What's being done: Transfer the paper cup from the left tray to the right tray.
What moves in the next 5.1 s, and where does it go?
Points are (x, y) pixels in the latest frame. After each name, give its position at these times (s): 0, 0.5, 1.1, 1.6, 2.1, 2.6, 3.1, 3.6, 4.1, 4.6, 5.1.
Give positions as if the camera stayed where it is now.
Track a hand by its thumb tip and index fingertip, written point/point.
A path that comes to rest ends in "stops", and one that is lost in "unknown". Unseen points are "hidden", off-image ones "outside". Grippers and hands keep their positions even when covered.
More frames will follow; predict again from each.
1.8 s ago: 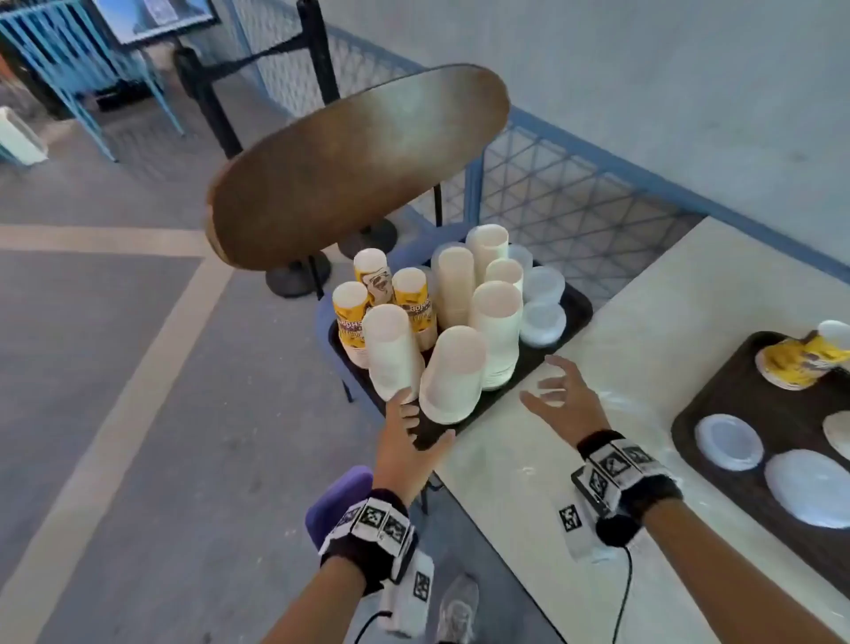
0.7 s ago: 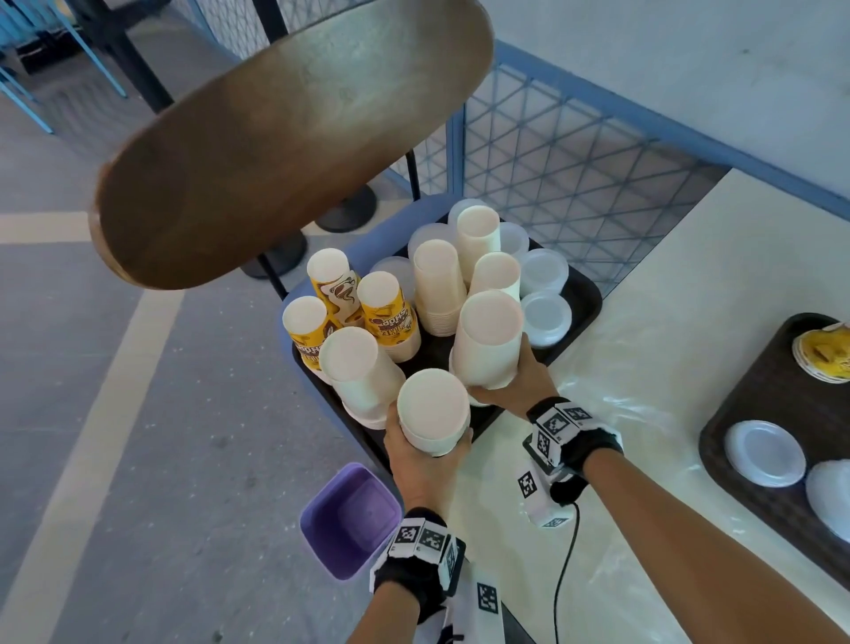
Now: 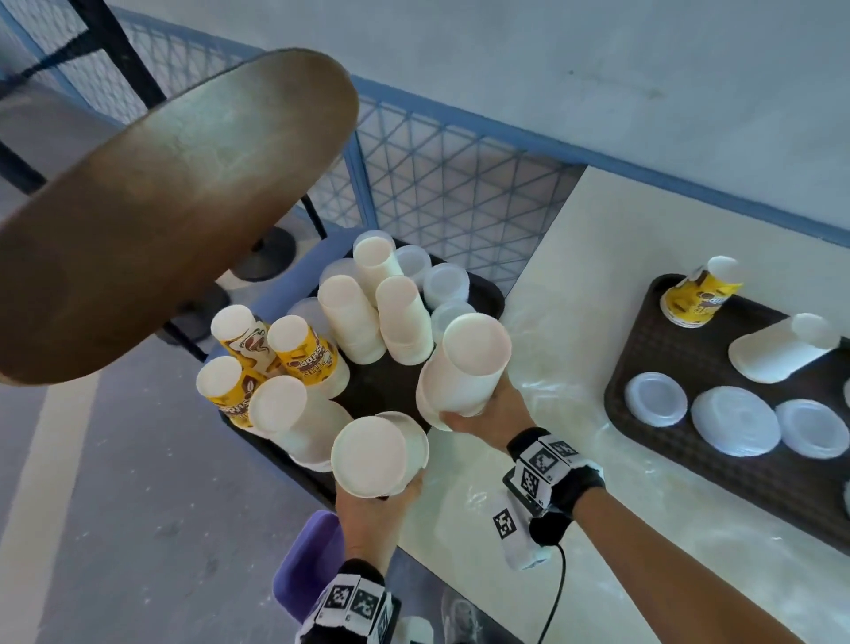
tall wide white paper cup stack: (377, 454) (560, 442) outside outside outside outside stops
tall wide white paper cup stack: (465, 368) (741, 423) outside outside outside stops
wide white paper cup stack: (297, 420) (297, 420) (297, 420) (297, 420) (297, 420) (297, 420) (297, 420) (319, 416) (332, 414) (344, 412) (347, 412)
white paper cup stack: (404, 319) (404, 319) (404, 319) (404, 319) (404, 319) (404, 319) (404, 319) (401, 320) (398, 354) (403, 374) (411, 376)
left hand: (425, 473)/(375, 444) (589, 505)/(560, 431) outside outside outside (836, 412)/(839, 380) (355, 360)/(330, 331) (322, 402)/(276, 366) (343, 421)/(292, 377) (369, 445)/(317, 402) (369, 448)/(318, 404)
right hand: (440, 414)/(474, 357) (661, 452)/(733, 409) outside outside outside outside (423, 349)/(450, 308) (380, 322)/(418, 273) (379, 353)/(412, 319) (374, 404)/(417, 356) (380, 405)/(424, 354)

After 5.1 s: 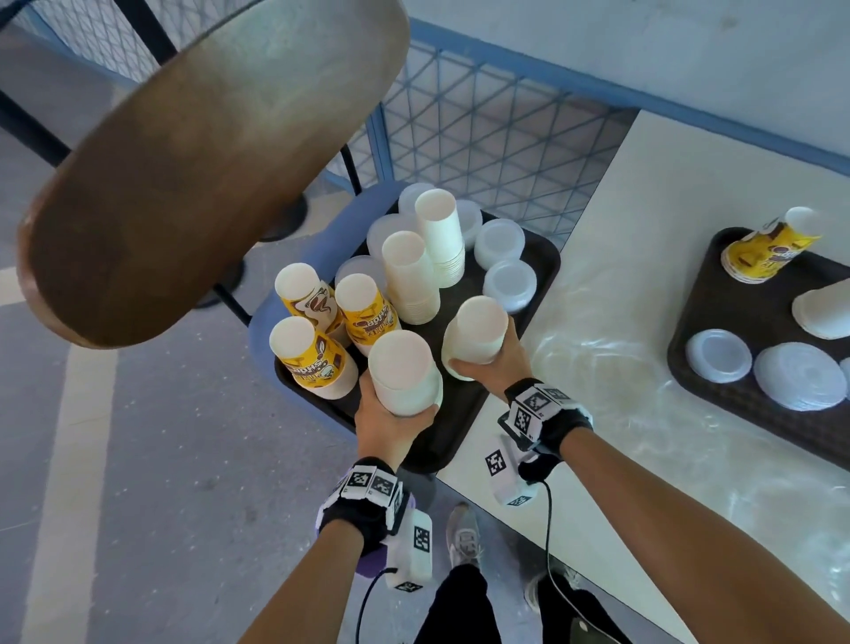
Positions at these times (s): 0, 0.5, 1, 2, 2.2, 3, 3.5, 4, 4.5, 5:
wide white paper cup stack: (404, 372) (683, 348) outside outside stops
white paper cup stack: (474, 336) outside outside outside stops
white paper cup stack: (410, 276) (410, 276) (410, 276) (410, 276) (410, 276) (410, 276) (432, 309) (423, 375) stops
white paper cup stack: (441, 236) (441, 236) (441, 236) (441, 236) (441, 236) (441, 236) (442, 234) (443, 273) (454, 319) (453, 320)
left hand: (436, 407)/(380, 365) (762, 435)/(691, 358) outside outside outside (431, 247)/(406, 212) (440, 287)/(431, 251) (435, 380)/(426, 324) (449, 399)/(405, 357) (443, 400)/(395, 358)
right hand: (447, 365)/(486, 313) (795, 418)/outside outside outside outside (474, 236)/(490, 207) (432, 238)/(441, 192) (430, 270)/(445, 227) (433, 339)/(459, 293) (431, 346)/(467, 300)

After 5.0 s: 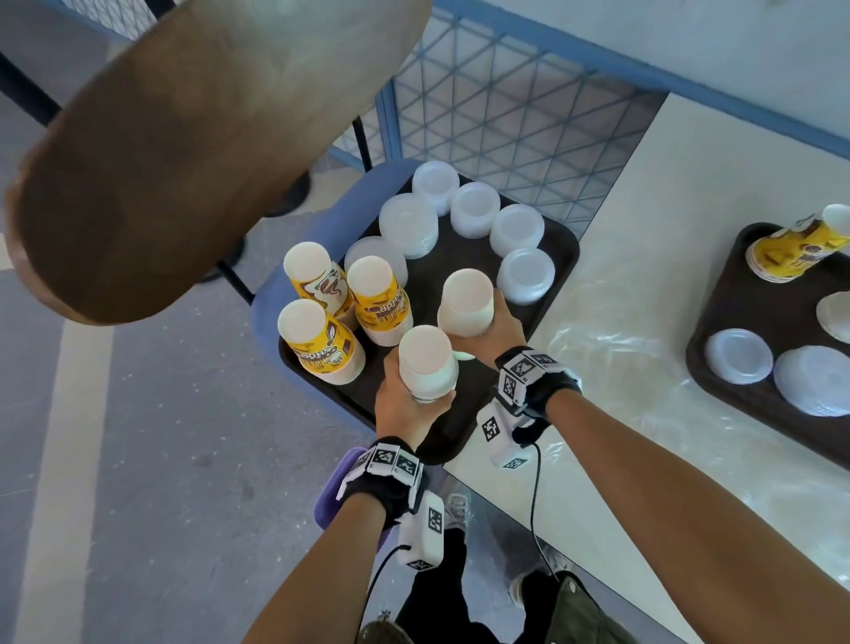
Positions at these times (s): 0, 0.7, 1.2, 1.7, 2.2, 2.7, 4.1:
white paper cup stack: (428, 363) (604, 340) outside outside outside stops
white paper cup stack: (466, 308) (743, 376) outside outside outside stops
yellow printed paper cup stack: (320, 341) (320, 341) (320, 341) (320, 341) (320, 341) (320, 341) (409, 333)
yellow printed paper cup stack: (380, 300) (380, 300) (380, 300) (380, 300) (380, 300) (380, 300) (481, 311)
left hand: (453, 391)/(404, 345) (640, 401)/(614, 348) outside outside outside (675, 352)/(660, 323) (435, 348)/(401, 307)
right hand: (443, 335)/(481, 288) (700, 396)/(757, 361) outside outside outside (698, 353)/(707, 346) (459, 317)/(491, 276)

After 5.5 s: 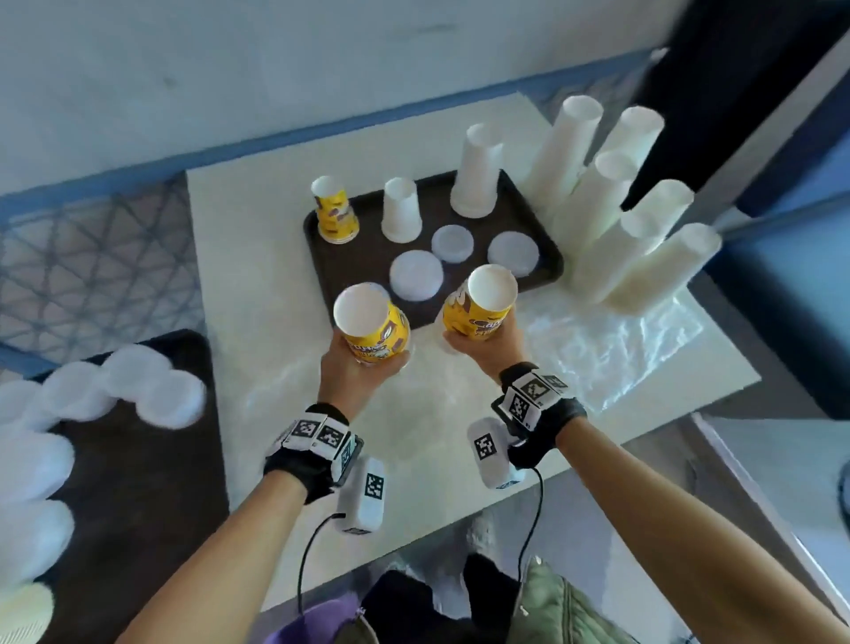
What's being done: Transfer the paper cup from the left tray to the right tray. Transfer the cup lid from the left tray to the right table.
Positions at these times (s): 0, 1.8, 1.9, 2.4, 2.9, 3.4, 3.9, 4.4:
yellow printed paper cup stack: (372, 325) hidden hidden hidden hidden hidden (644, 307) (644, 307)
yellow printed paper cup stack: (478, 304) hidden hidden hidden hidden hidden (706, 318) (706, 318)

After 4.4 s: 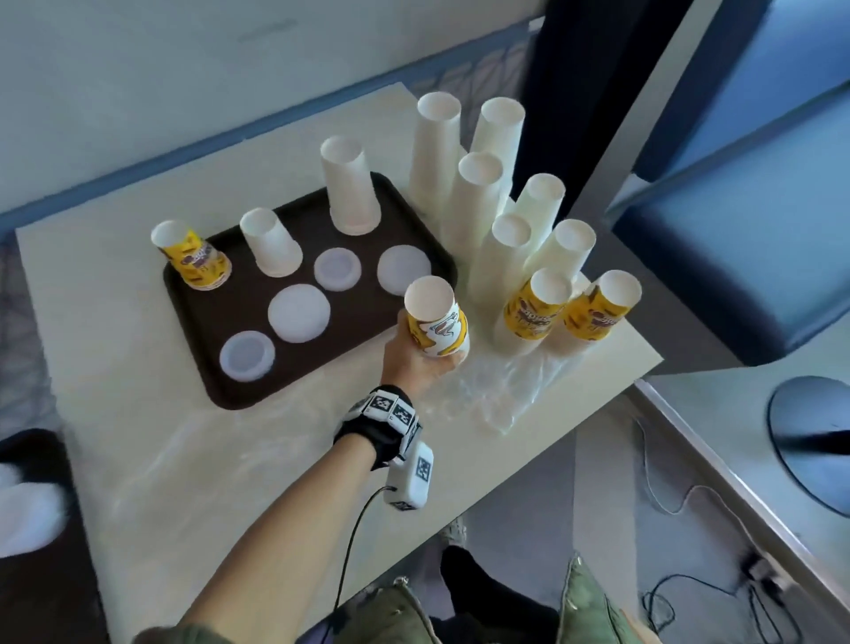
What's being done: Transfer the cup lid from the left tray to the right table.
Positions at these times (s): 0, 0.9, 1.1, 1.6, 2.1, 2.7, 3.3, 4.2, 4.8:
stack of large white cup lids: outside outside outside outside outside outside outside outside (143, 488)
stack of large white cup lids: outside outside outside outside outside outside outside outside (196, 459)

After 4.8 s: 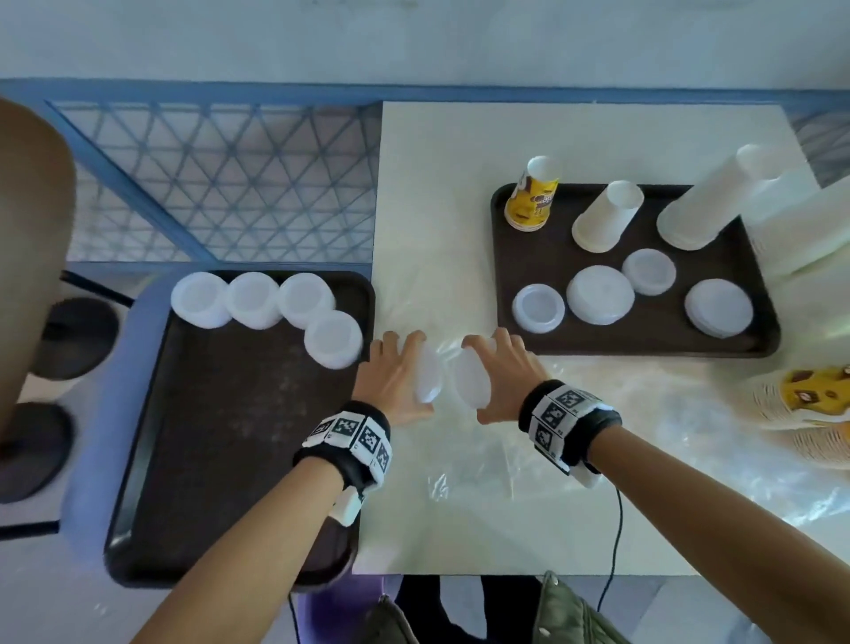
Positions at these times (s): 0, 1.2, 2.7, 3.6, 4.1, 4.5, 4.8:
stack of large white cup lids: (473, 376) hidden (498, 389) stops
stack of small white cup lids: (333, 339) (338, 337) (236, 441) (290, 438) (422, 464) (421, 473) (413, 477)
stack of small white cup lids: (305, 300) (305, 300) (304, 372) (404, 437) (469, 466) (471, 473) (475, 474)
left hand: (427, 409)/(418, 339) (362, 356)/(339, 316) (252, 470)/(223, 414) (316, 469)/(277, 410) (437, 496)/(414, 434) (442, 501)/(411, 425) (332, 421)/(304, 391)
right hand: (479, 418)/(467, 345) (384, 320)/(392, 298) (306, 408)/(291, 353) (400, 480)/(393, 404) (464, 507)/(463, 436) (455, 511)/(471, 426) (401, 427)/(416, 386)

